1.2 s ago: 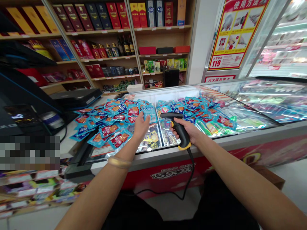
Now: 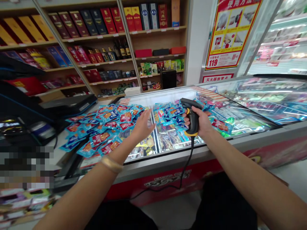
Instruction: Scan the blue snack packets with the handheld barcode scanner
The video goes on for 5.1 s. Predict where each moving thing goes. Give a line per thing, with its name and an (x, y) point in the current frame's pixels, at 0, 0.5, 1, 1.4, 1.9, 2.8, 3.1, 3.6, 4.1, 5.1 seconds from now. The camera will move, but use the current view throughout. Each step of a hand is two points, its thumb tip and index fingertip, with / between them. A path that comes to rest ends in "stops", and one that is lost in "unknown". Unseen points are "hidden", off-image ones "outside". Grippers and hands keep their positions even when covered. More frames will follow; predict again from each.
black and yellow barcode scanner: (193, 117) (159, 138) (160, 140) (159, 141) (159, 143) (202, 115) (202, 115) (169, 116) (162, 119) (161, 123)
blue snack packet: (110, 147) (114, 147) (123, 133) (130, 133) (130, 134) (179, 111) hidden hidden hidden hidden
blue snack packet: hidden hidden hidden hidden hidden hidden hidden hidden (121, 109) (138, 114)
left hand: (155, 124)/(152, 110) (119, 149)/(118, 138) (122, 126)/(127, 127) (136, 134)/(136, 128) (135, 134)/(136, 128) (181, 112)/(178, 106) (178, 112)/(174, 104) (137, 118)/(127, 108) (122, 110)/(124, 109) (137, 116)/(140, 113)
right hand: (190, 107)/(187, 112) (151, 128)/(150, 133) (152, 130)/(150, 135) (151, 131)/(149, 136) (149, 132)/(148, 138) (200, 107)/(197, 110) (199, 107)/(197, 110) (164, 106)/(163, 111) (156, 111)/(155, 115) (153, 114)/(152, 120)

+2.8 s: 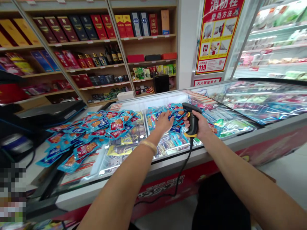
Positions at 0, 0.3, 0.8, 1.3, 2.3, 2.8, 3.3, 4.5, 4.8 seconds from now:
black and yellow barcode scanner: (193, 119) (193, 119) (160, 121) (154, 124) (153, 129) (166, 113) (184, 111) (155, 122) (155, 122)
blue snack packet: hidden hidden hidden (110, 116) (129, 120) (149, 113) (169, 114) hidden hidden
left hand: (173, 116)/(170, 110) (170, 117)/(166, 108) (129, 124)/(118, 114) (111, 117)/(114, 115) (128, 123)/(131, 119) (145, 114)/(148, 108) (172, 114)/(167, 110) (117, 121)/(119, 119) (111, 111)/(113, 114)
right hand: (190, 111)/(188, 114) (190, 111)/(188, 114) (155, 112)/(154, 116) (147, 117)/(146, 120) (144, 120)/(143, 126) (162, 105)/(160, 108) (181, 102)/(179, 106) (150, 113)/(149, 117) (150, 114)/(148, 117)

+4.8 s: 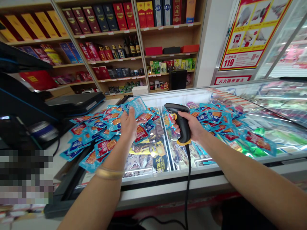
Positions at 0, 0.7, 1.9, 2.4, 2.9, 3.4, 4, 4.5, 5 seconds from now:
black and yellow barcode scanner: (182, 123) (182, 125) (228, 113) (192, 112) (177, 130) (178, 130) (179, 129) (179, 131) (177, 135)
blue snack packet: (137, 107) (152, 114) (194, 113) hidden hidden hidden hidden hidden hidden
blue snack packet with red label: (141, 134) (141, 134) (141, 134) (141, 134) (148, 144) (149, 138) (147, 114) stops
left hand: (133, 106)/(135, 109) (155, 114)/(151, 118) (202, 115)/(192, 108) (160, 125)/(157, 116) (150, 155)/(151, 134) (152, 133)/(150, 128) (147, 118)/(145, 119) stops
right hand: (177, 113)/(174, 117) (174, 113)/(173, 119) (227, 102)/(222, 107) (188, 99)/(186, 105) (169, 119)/(168, 124) (170, 119)/(169, 123) (172, 117)/(170, 121) (170, 119)/(169, 124) (166, 123)/(166, 129)

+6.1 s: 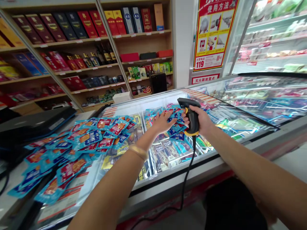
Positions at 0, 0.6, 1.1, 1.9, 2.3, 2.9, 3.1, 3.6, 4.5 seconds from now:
black and yellow barcode scanner: (192, 116) (154, 120) (156, 128) (153, 131) (154, 130) (196, 114) (197, 115) (158, 115) (151, 132)
blue snack packet: hidden hidden (118, 126) (131, 122) (132, 121) (174, 117) (174, 117) hidden hidden
left hand: (176, 119)/(172, 111) (126, 129)/(119, 119) (119, 126)/(118, 121) (131, 125)/(131, 124) (131, 125)/(132, 122) (177, 120)/(173, 110) (178, 120)/(173, 110) (129, 119)/(122, 113) (115, 125)/(116, 126)
right hand: (187, 106)/(185, 110) (149, 109)/(148, 114) (150, 118)/(148, 122) (146, 120)/(145, 126) (148, 120)/(146, 125) (191, 104)/(189, 108) (193, 105)/(191, 108) (154, 104)/(152, 110) (144, 121)/(143, 126)

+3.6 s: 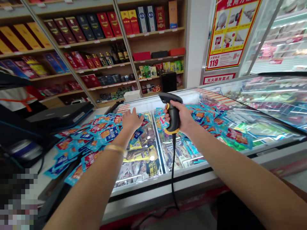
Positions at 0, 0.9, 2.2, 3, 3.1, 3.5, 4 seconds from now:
black and yellow barcode scanner: (174, 113) (166, 129) (185, 117) (200, 110) (185, 111) (169, 125) (168, 128)
blue snack packet: hidden (133, 118) (157, 113) hidden hidden hidden hidden
left hand: (142, 116)/(135, 110) (131, 121)/(132, 122) (157, 115)/(160, 113) (160, 115)/(155, 105) (149, 117)/(144, 108) (141, 125)/(142, 123) (137, 120)/(134, 125)
right hand: (170, 102)/(168, 107) (159, 119)/(158, 123) (179, 106)/(178, 111) (196, 98)/(194, 102) (181, 100)/(179, 105) (164, 115)/(162, 120) (162, 119)/(160, 123)

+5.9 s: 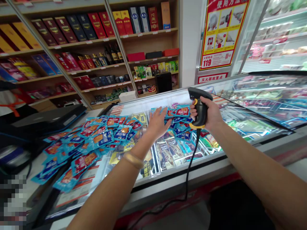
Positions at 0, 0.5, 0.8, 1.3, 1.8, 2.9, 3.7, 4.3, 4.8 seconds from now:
black and yellow barcode scanner: (201, 108) (156, 126) (159, 129) (158, 130) (158, 132) (207, 111) (163, 115) (160, 125) (159, 127)
blue snack packet: hidden hidden hidden (130, 123) (132, 123) (184, 113) hidden hidden hidden
blue snack packet: hidden hidden hidden hidden hidden hidden hidden (122, 122) (139, 122)
left hand: (170, 120)/(167, 109) (132, 134)/(122, 122) (132, 133)/(124, 123) (128, 121)/(132, 121) (135, 125)/(135, 124) (189, 114)/(186, 107) (136, 126)/(132, 117) (130, 125)/(133, 126) (134, 123)/(134, 124)
right hand: (197, 97)/(195, 103) (150, 115)/(149, 120) (153, 118)/(152, 123) (152, 120)/(150, 125) (149, 122)/(148, 127) (204, 100)/(201, 106) (157, 103)/(157, 110) (155, 115)/(154, 120) (153, 118)/(152, 122)

